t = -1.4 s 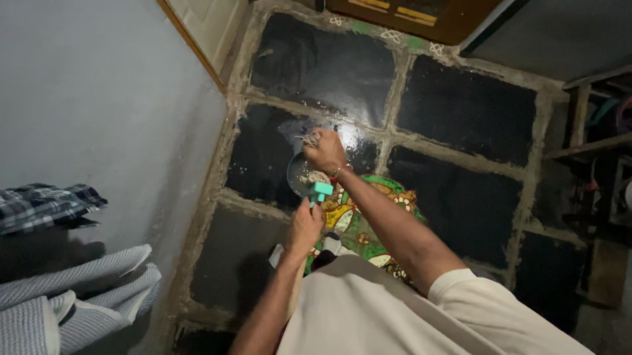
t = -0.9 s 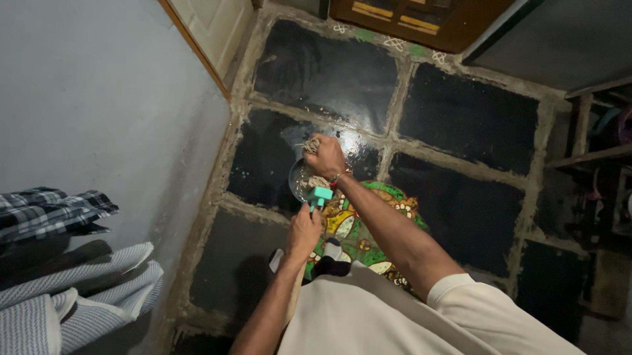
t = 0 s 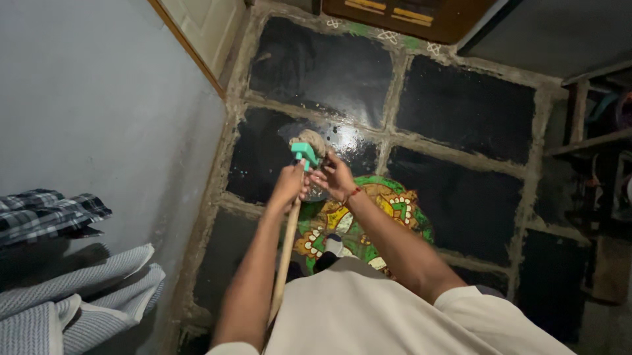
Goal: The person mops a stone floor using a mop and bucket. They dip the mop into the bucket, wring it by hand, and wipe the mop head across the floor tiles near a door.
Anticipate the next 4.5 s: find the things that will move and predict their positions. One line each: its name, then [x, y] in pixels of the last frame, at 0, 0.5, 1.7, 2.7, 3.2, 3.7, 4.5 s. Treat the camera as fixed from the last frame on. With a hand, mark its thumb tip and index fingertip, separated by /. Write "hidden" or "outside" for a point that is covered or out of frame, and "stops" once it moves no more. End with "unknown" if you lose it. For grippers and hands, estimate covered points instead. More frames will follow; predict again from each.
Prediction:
wooden-handled mop with green head: [294, 209] [295, 204] [249, 189] [228, 150] [273, 118] [297, 41] outside
left hand: [304, 161]/[310, 174] [311, 156]/[307, 160] [252, 242]/[221, 223] [238, 142]/[236, 141] [283, 118]/[277, 112] [314, 25]/outside outside
right hand: [329, 152]/[318, 156] [288, 231]/[284, 219] [271, 154]/[273, 162] [235, 167]/[231, 147] [264, 139]/[262, 128] [285, 71]/[288, 57] outside

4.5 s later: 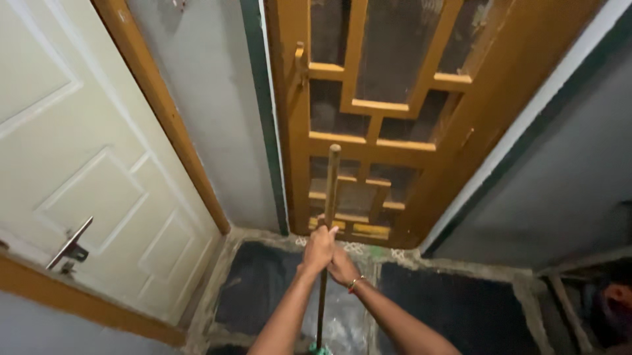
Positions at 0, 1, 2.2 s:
wooden-handled mop with green head: [327, 242] [319, 201] [314, 235]
left hand: [336, 229]/[328, 235] [333, 184]/[315, 159] [317, 246]/[296, 226]
right hand: [323, 257]/[318, 243] [317, 201]/[317, 198] [316, 238]/[325, 224]

